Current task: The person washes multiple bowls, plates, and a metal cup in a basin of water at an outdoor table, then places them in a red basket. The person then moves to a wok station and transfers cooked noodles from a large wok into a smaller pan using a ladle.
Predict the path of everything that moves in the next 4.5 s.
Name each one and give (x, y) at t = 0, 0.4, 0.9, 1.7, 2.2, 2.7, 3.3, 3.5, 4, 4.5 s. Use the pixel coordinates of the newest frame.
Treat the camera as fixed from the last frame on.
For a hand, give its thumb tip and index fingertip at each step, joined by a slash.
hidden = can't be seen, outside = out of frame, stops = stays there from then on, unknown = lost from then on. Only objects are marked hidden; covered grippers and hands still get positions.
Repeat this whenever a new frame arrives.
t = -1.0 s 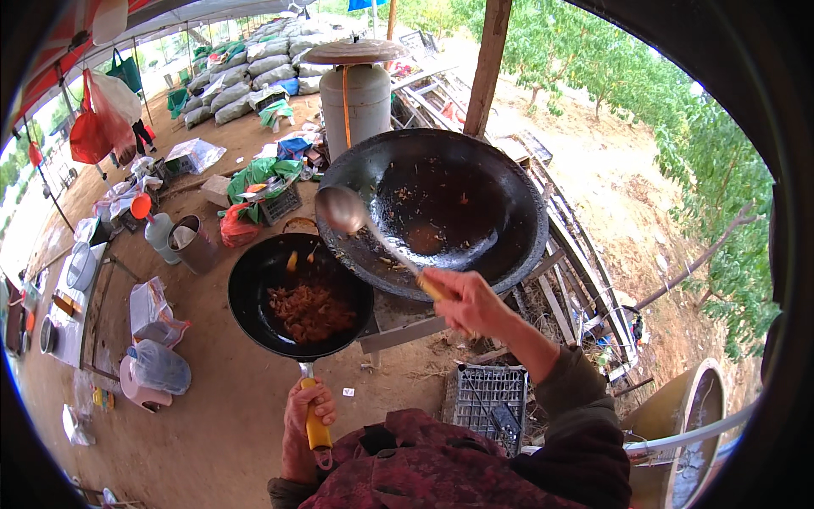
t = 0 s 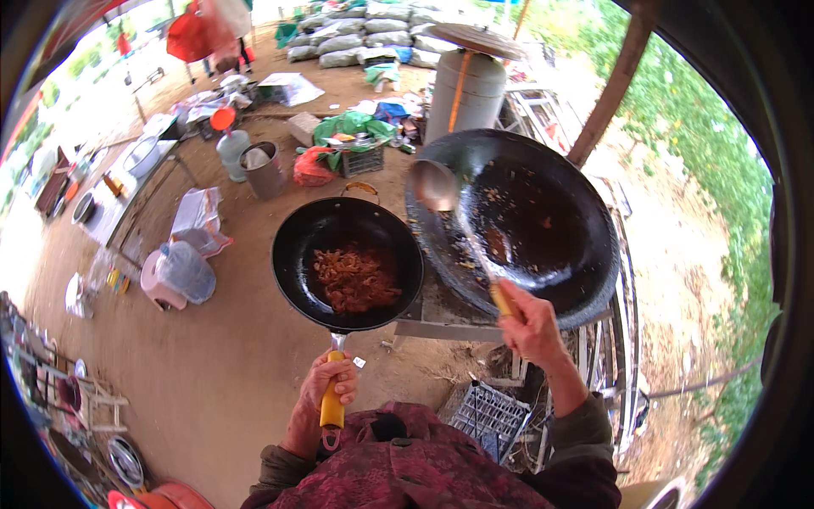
black frying pan with yellow handle: (347, 265) (275, 280) (135, 331) (89, 401) (58, 365) (37, 321) (27, 309) (23, 299) (16, 294) (10, 304)
metal ladle with wooden handle: (468, 238) (523, 250) (342, 218) (124, 231) (85, 245) (64, 238) (46, 248) (48, 241) (38, 246) (40, 253)
pile of cooked brown noodles: (356, 279) (286, 291) (144, 338) (96, 396) (62, 363) (41, 316) (29, 306) (25, 297) (17, 292) (12, 302)
left hand: (345, 361)/(346, 355) (296, 385)/(297, 379) (177, 415)/(177, 410) (127, 429)/(128, 428) (76, 386)/(76, 386) (48, 335)/(49, 333) (33, 319)/(33, 317) (28, 310)/(29, 308) (21, 301)/(21, 300) (14, 310)/(15, 309)
right hand: (506, 318)/(502, 281) (543, 302)/(543, 279) (377, 283)/(380, 257) (148, 243)/(144, 231) (97, 250)/(97, 245) (71, 239)/(72, 235) (50, 247)/(51, 244) (50, 242)/(52, 238) (41, 245)/(42, 244) (40, 253)/(41, 252)

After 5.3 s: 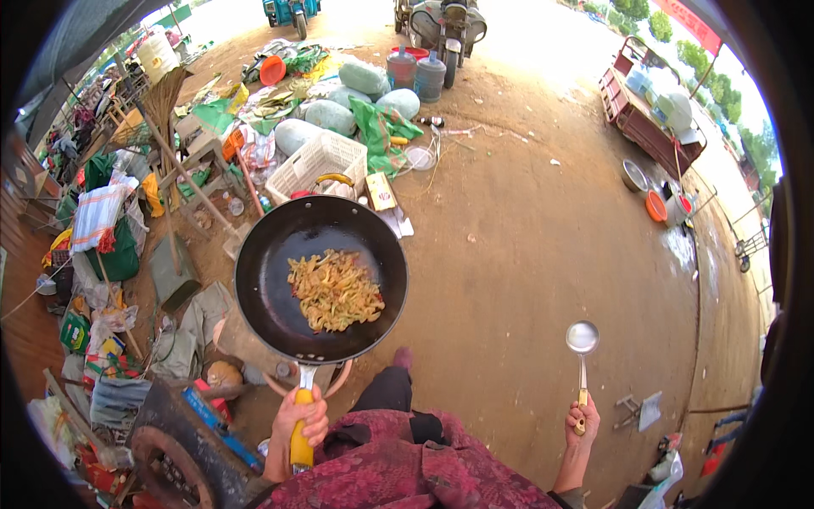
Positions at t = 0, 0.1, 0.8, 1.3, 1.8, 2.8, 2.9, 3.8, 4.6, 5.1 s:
black frying pan with yellow handle: (320, 279) (334, 222) (419, 92) (431, 59) (447, 27) (419, 11) (418, 12) (422, 4) (485, 57) (560, 117)
metal ladle with wooden handle: (582, 372) (585, 327) (593, 217) (565, 125) (576, 152) (533, 66) (532, 64) (518, 55) (474, 46) (451, 63)
pile of cooked brown noodles: (334, 290) (347, 240) (433, 94) (448, 55) (459, 26) (427, 8) (425, 9) (446, 13) hidden hidden
left hand: (313, 402)/(315, 394) (334, 337)/(336, 330) (421, 137)/(425, 133) (440, 85)/(444, 82) (454, 44)/(457, 43) (429, 23)/(427, 23) (428, 24)/(425, 24) (432, 13)/(433, 13) (507, 63)/(506, 60) (559, 107)/(556, 104)
right hand: (583, 405)/(586, 389) (589, 362)/(590, 345) (597, 231)/(598, 229) (571, 135)/(571, 134) (578, 151)/(578, 152) (536, 65)/(537, 67) (534, 64)/(536, 65) (523, 56)/(523, 58) (482, 43)/(480, 47) (459, 58)/(454, 60)

